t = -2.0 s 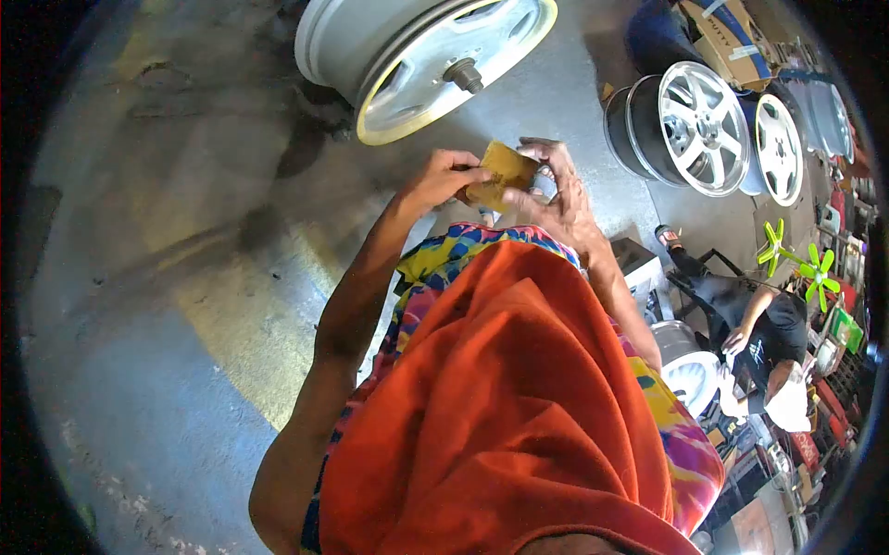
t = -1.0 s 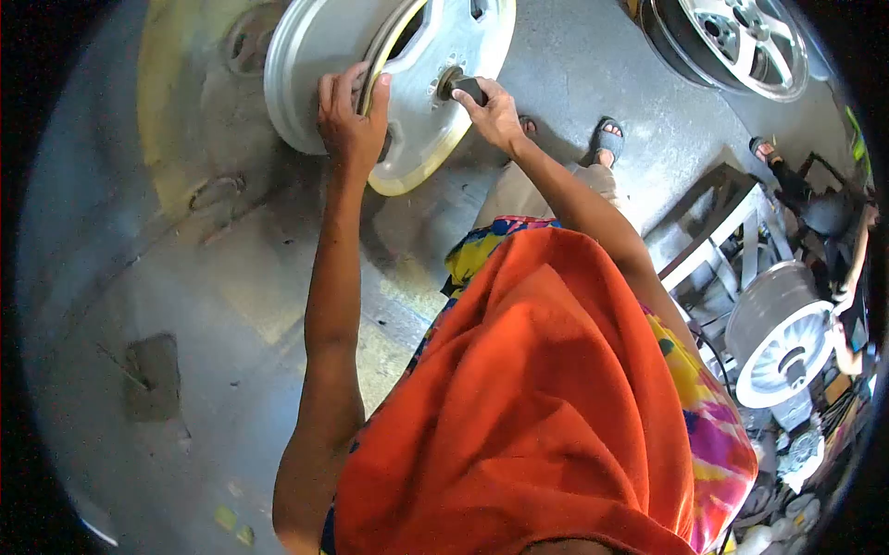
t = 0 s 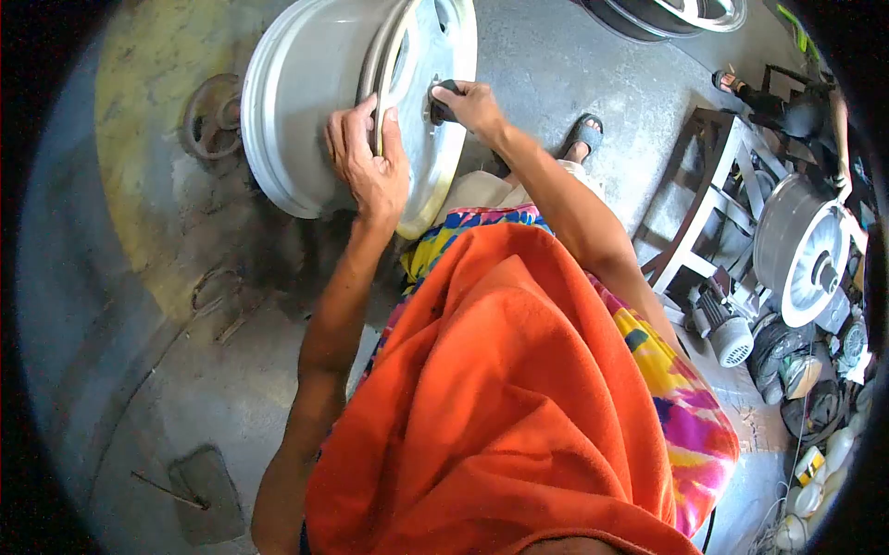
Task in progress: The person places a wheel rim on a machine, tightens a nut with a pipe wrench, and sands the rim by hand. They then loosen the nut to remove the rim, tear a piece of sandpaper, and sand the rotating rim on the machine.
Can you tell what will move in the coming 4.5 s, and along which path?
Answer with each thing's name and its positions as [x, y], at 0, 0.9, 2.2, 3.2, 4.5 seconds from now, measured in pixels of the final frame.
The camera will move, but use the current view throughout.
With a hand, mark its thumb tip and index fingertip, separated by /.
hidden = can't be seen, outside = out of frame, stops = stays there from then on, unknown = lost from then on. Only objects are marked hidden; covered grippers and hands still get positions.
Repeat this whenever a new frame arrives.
silver wheel rim with yellowish lip: [364, 108] [370, 105] [330, 88] [304, 50] [348, 115]
yellow-backed sandpaper piece: [444, 100] [483, 97] [565, 65] hidden hidden
left hand: [392, 111]/[376, 101] [405, 51]/[387, 42] [385, 94]/[369, 65] [329, 104]/[330, 134] [392, 155]/[376, 162]
right hand: [435, 92]/[435, 101] [476, 97]/[476, 89] [553, 72]/[561, 72] outside/[490, 8] [451, 105]/[446, 109]

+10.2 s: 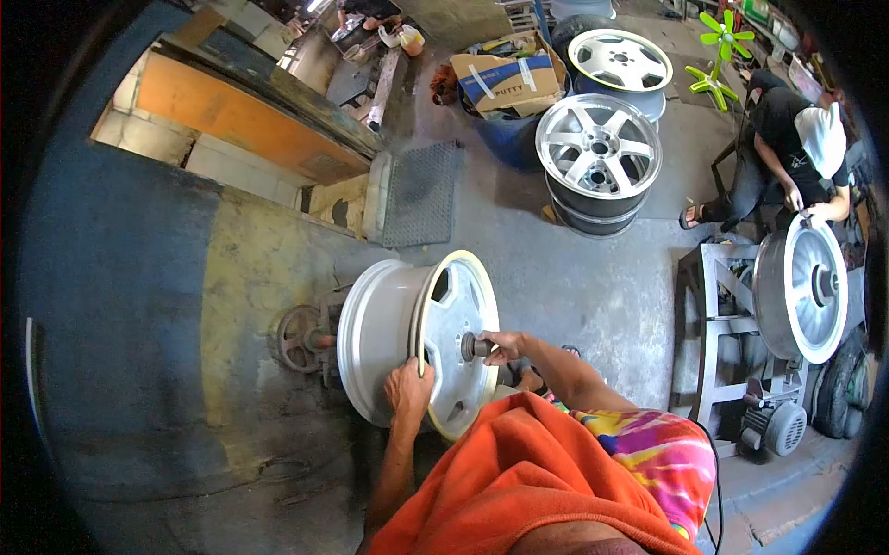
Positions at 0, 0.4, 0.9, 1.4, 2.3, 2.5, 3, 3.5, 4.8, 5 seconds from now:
right hand: [475, 336]/[478, 353] [476, 347]/[483, 335] [477, 360]/[481, 340] [479, 336]/[482, 358] [480, 357]/[479, 340] [481, 329]/[482, 344] [478, 356]/[485, 332] [481, 357]/[482, 338] [483, 355]/[481, 339] [485, 357]/[481, 330]

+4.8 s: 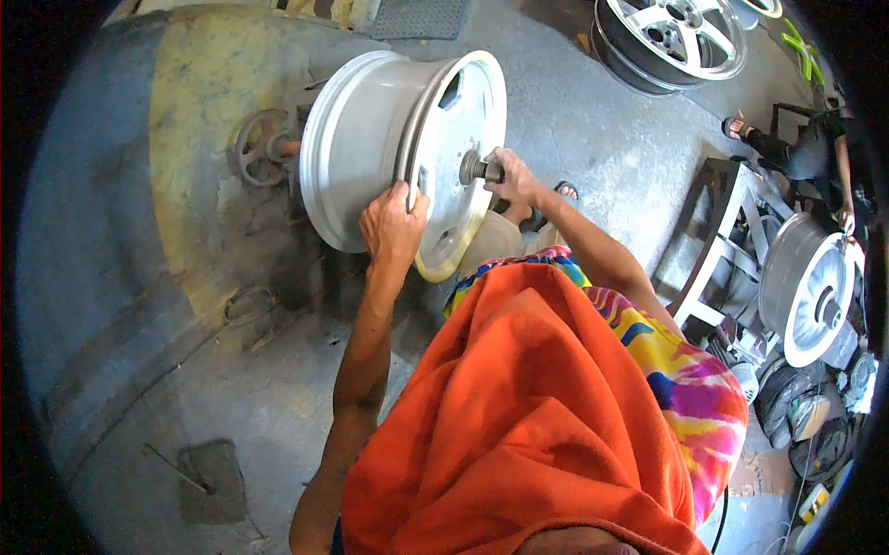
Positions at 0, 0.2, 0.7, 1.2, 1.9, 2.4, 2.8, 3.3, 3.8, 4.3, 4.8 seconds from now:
large steel hex nut: [493, 172] [494, 173] [495, 172] [495, 174] [499, 176] [519, 216] [443, 260] [298, 241] hidden hidden hidden
left hand: [417, 193]/[407, 199] [417, 194]/[406, 200] [418, 193]/[406, 200] [419, 194]/[407, 198] [418, 193]/[407, 200] [446, 211]/[421, 219] [454, 267]/[438, 256] [295, 243]/[295, 241] [360, 195]/[351, 190] [308, 207]/[313, 218] [424, 233]/[409, 237]
right hand: [487, 184]/[488, 163] [489, 186]/[490, 154] [493, 186]/[492, 166] [493, 159]/[488, 177] [499, 159]/[495, 177] [514, 238]/[512, 197] [460, 271]/[421, 231] [481, 217]/[474, 198] [509, 207]/[508, 188] [471, 188]/[481, 144] [462, 186]/[480, 148]

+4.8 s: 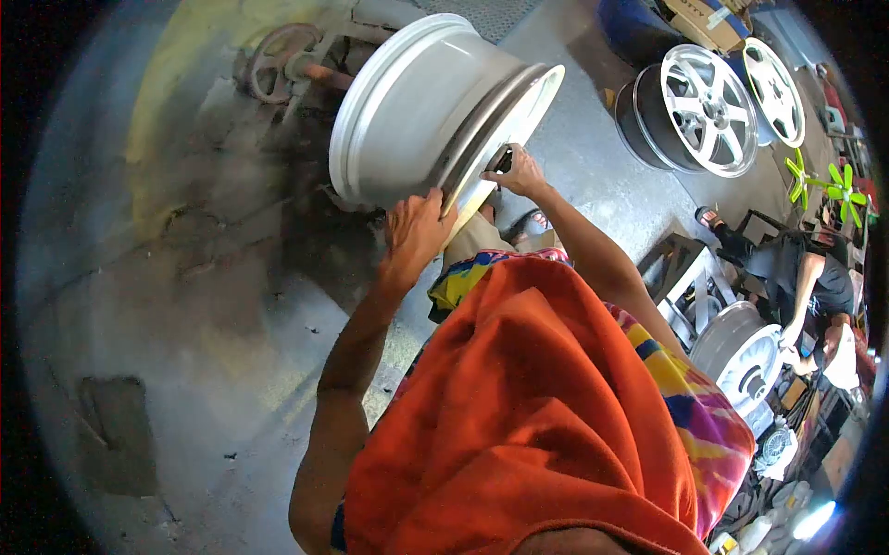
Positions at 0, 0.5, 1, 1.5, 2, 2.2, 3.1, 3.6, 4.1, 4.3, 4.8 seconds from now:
silver wheel rim with yellowish lip: [442, 122] [446, 125] [443, 128] [434, 139] [433, 133] [426, 133] [445, 129] [446, 141] [448, 138] [449, 134] [440, 140]
dark metal centering cone: [503, 161] [544, 190] [596, 210] [335, 15] [153, 76] [88, 118] hidden hidden hidden hidden hidden
left hand: [455, 206]/[434, 206] [457, 201]/[442, 195] [486, 209]/[472, 201] [478, 194]/[448, 158] [475, 181]/[448, 139] [474, 190]/[454, 148] [490, 206]/[481, 192] [494, 205]/[481, 203] [499, 207]/[493, 187] [500, 200]/[492, 188] [357, 123]/[344, 116]
right hand: [482, 177]/[509, 150] [534, 210]/[553, 186] [584, 229]/[606, 200] outside [160, 64]/[198, 11] [73, 131]/[123, 55] [226, 56]/[266, 34] [475, 0]/outside [602, 322]/[599, 324] [573, 300]/[574, 300] [470, 188]/[480, 196]

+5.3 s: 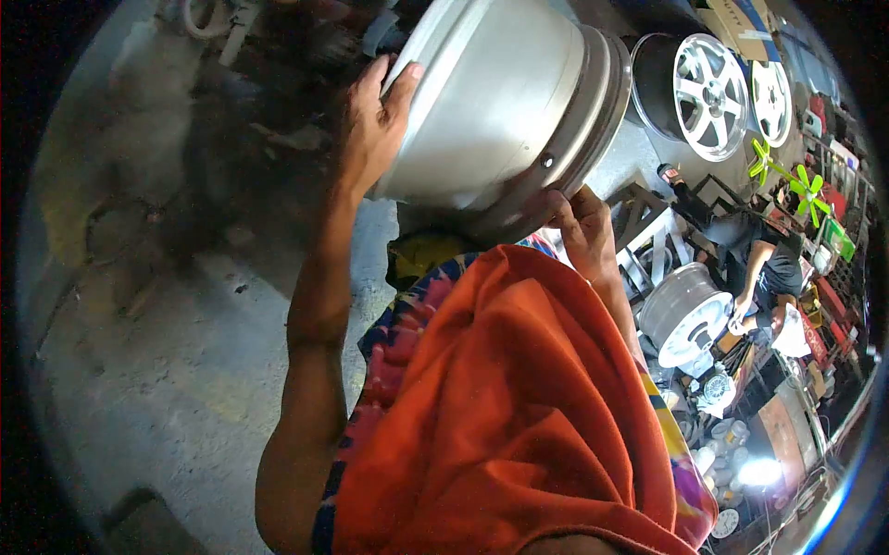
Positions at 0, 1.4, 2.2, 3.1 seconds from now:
silver wheel rim with yellowish lip: [497, 118] [490, 109] [552, 135] [479, 90]
left hand: [416, 72]/[392, 68] [392, 70]/[369, 44] [510, 158]/[480, 151] [510, 126]/[491, 126]
right hand: [554, 196]/[543, 191] [581, 226]/[568, 225] [588, 212]/[586, 213] [542, 119]/[514, 131]

